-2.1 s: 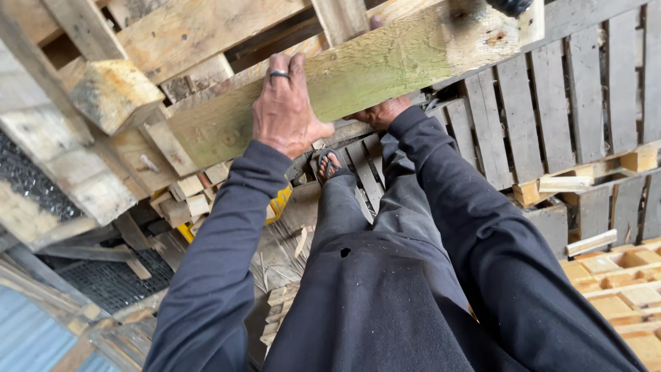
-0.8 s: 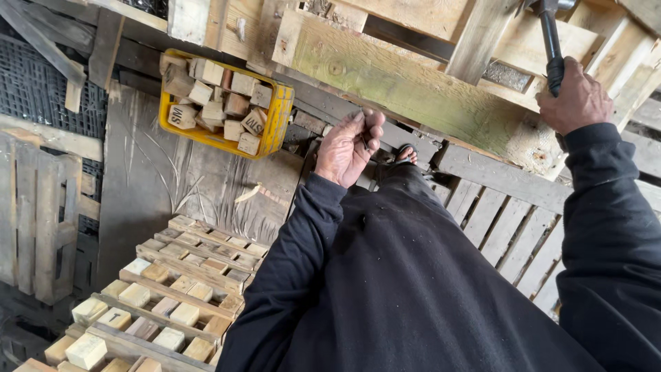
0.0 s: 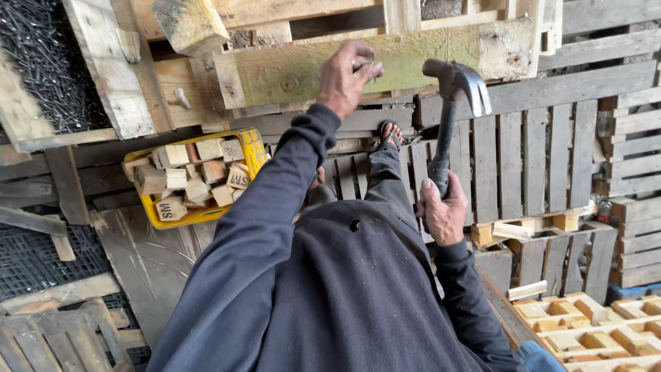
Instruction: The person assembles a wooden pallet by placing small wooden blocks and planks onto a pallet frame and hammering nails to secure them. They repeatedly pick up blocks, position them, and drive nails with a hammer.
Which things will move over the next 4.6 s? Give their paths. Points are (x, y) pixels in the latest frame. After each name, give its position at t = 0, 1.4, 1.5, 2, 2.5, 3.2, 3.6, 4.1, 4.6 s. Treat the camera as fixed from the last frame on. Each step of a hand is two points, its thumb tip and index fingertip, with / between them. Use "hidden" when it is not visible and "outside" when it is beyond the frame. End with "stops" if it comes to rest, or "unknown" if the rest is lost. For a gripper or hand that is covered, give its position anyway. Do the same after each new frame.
green-tinted wooden plank: (387, 62) (387, 62) (368, 60) (367, 55) (368, 60) (359, 85) (361, 94) (370, 70) (369, 62)
claw hammer with black grip: (446, 129) (482, 115) (574, 114) (475, 97) (474, 101) (367, 166) (374, 164) (420, 135) (415, 121)
left hand: (380, 62)/(374, 55) (355, 20)/(360, 12) (342, 13)/(346, 4) (350, 16)/(345, 1) (350, 22)/(346, 13) (312, 52)/(303, 51) (299, 54)/(292, 59) (290, 23)/(293, 25) (318, 51)/(323, 61)
right hand: (427, 179)/(429, 176) (466, 167)/(455, 168) (517, 172)/(492, 171) (474, 143)/(465, 151) (459, 133)/(460, 144) (400, 183)/(411, 183) (406, 181)/(413, 182) (425, 155)/(425, 164) (409, 150)/(412, 160)

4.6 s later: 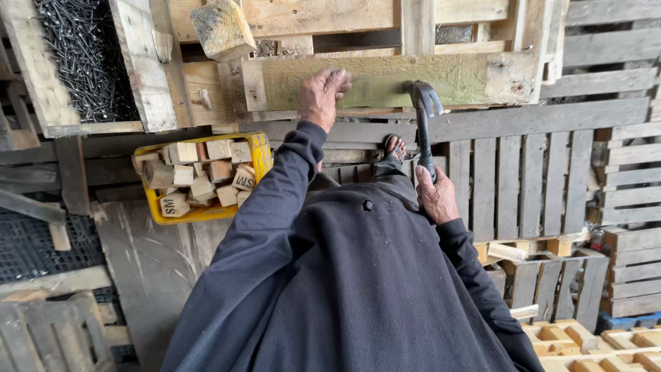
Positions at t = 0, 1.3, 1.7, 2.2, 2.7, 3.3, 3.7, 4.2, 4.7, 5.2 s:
green-tinted wooden plank: (390, 82) (390, 82) (390, 82) (390, 82) (379, 77) (378, 77) (377, 76) (374, 71) (367, 72) (386, 76)
claw hammer with black grip: (424, 139) (442, 132) (445, 128) (505, 96) (621, 122) (647, 119) (511, 35) (419, 94) outside (345, 15)
left hand: (340, 68)/(344, 77) (382, 83)/(383, 76) (387, 77)/(386, 68) (364, 46)/(361, 36) (348, 41)/(343, 31) (348, 44)/(344, 35) (346, 43)/(341, 33) (345, 36)/(338, 27) (211, 69)/(180, 42) (247, 56)/outside
right hand: (418, 167)/(420, 177) (436, 169)/(437, 178) (437, 176)/(439, 182) (468, 166)/(459, 163) (548, 176)/(529, 145) (577, 170)/(540, 116) (483, 128)/(476, 126) (442, 127)/(443, 136) (428, 20)/outside (336, 95)/(329, 101)

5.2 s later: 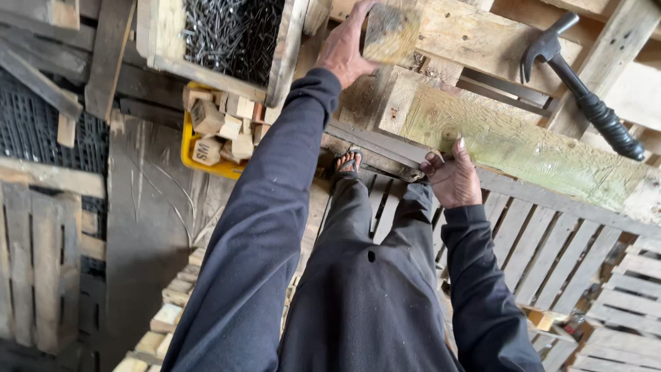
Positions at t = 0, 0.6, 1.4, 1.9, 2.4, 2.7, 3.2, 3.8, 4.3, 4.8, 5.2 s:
green-tinted wooden plank: (516, 145) (531, 145) (502, 142) (496, 149) (488, 150) (493, 140) (504, 134) (499, 137) (503, 134) (507, 136) (506, 149)
yellow-stained wooden block: (390, 35) (394, 132) (392, 140) (383, 150) (392, 149) hidden hidden hidden hidden hidden hidden
left hand: (385, 62)/outside (373, 107)/(399, 97) (392, 114)/(397, 64) (395, 95)/(399, 65) (383, 104)/(375, 81) (370, 131)/(396, 70) (376, 110)/(420, 61) (392, 104)/(379, 93) (395, 101)/(387, 83) (380, 126)/(434, 64) (388, 127)/(434, 78)
right hand: (463, 145)/(446, 143) (478, 146)/(461, 140) (394, 144)/(393, 120) (390, 154)/(402, 135) (393, 139)/(414, 105) (382, 129)/(401, 90) (393, 129)/(390, 105) (412, 104)/(397, 96) (406, 117)/(402, 97) (407, 126)/(408, 104) (398, 141)/(405, 114)

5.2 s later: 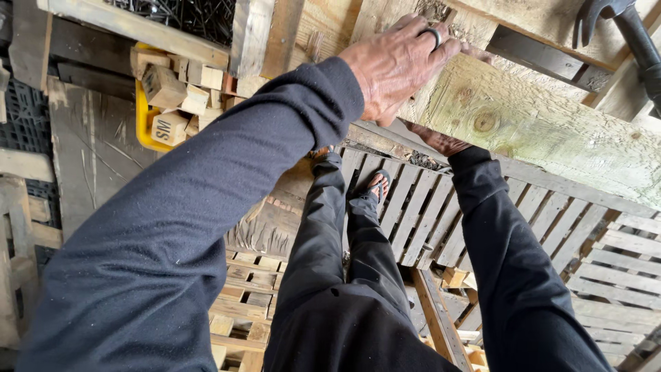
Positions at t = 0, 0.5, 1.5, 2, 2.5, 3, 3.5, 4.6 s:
green-tinted wooden plank: (537, 129) (551, 126) stops
claw hammer with black grip: (637, 43) (637, 43) (637, 43) (637, 43) (637, 43) (601, 37) outside (543, 132)
handful of nails: hidden hidden hidden outside outside (387, 125) (397, 98) hidden
left hand: (391, 99)/(457, 34) (334, 45)/outside outside outside outside (383, 111)/(392, 107) (385, 76)/(409, 76) (434, 51)/(439, 37)
right hand: (402, 117)/(411, 82) (417, 113)/(435, 81) (375, 182)/(402, 145) (341, 123)/(340, 102) (494, 181)/(492, 165) (614, 99)/(645, 76) (625, 149)/(622, 144) (520, 191)/(518, 182)

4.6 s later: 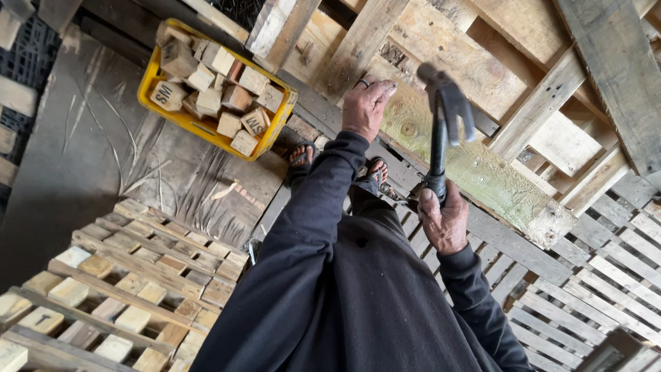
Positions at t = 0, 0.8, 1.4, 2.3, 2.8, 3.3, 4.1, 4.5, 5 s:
claw hammer with black grip: (439, 150) (442, 146) (446, 127) (430, 141) (409, 164) (398, 178) (403, 182) (422, 199) (507, 307)
left hand: (388, 87)/(392, 79) (355, 50)/(354, 56) (350, 49)/(349, 60) (346, 43)/(350, 42) (343, 74)/(348, 80) (352, 81)/(357, 83) (382, 110)/(386, 107) (369, 127)/(384, 71) (364, 122)/(391, 70)
right hand: (423, 191)/(427, 190) (439, 177)/(435, 182) (449, 171)/(445, 172) (428, 182)/(427, 191) (391, 195)/(392, 201) (376, 199)/(376, 205) (379, 215)/(380, 219) (393, 231)/(391, 228) (431, 276)/(423, 244)

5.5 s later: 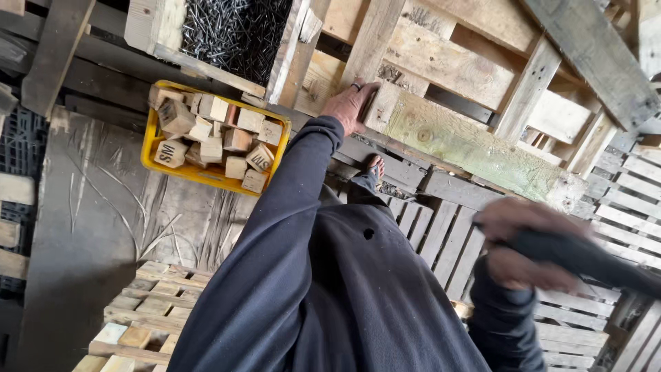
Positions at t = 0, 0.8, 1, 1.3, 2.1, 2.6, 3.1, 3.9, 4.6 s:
green-tinted wooden plank: (470, 145) (472, 151) (475, 153) (470, 145) (470, 145) (327, 244) outside outside outside
claw hammer with black grip: (589, 258) (404, 169) (397, 173) (423, 101) hidden hidden hidden hidden hidden
left hand: (364, 132)/(380, 81) (362, 136)/(373, 88) (362, 131)/(373, 84) (324, 62)/(328, 46) (326, 154)/(316, 143) (273, 210)/(236, 190) (241, 280)/(224, 267) outside outside
right hand: (523, 248)/(507, 226) (399, 204)/(404, 205) (395, 200)/(398, 204) (433, 142)/(444, 141) (345, 124)/(341, 111) (242, 207)/(227, 193) (83, 263)/(28, 260) outside outside

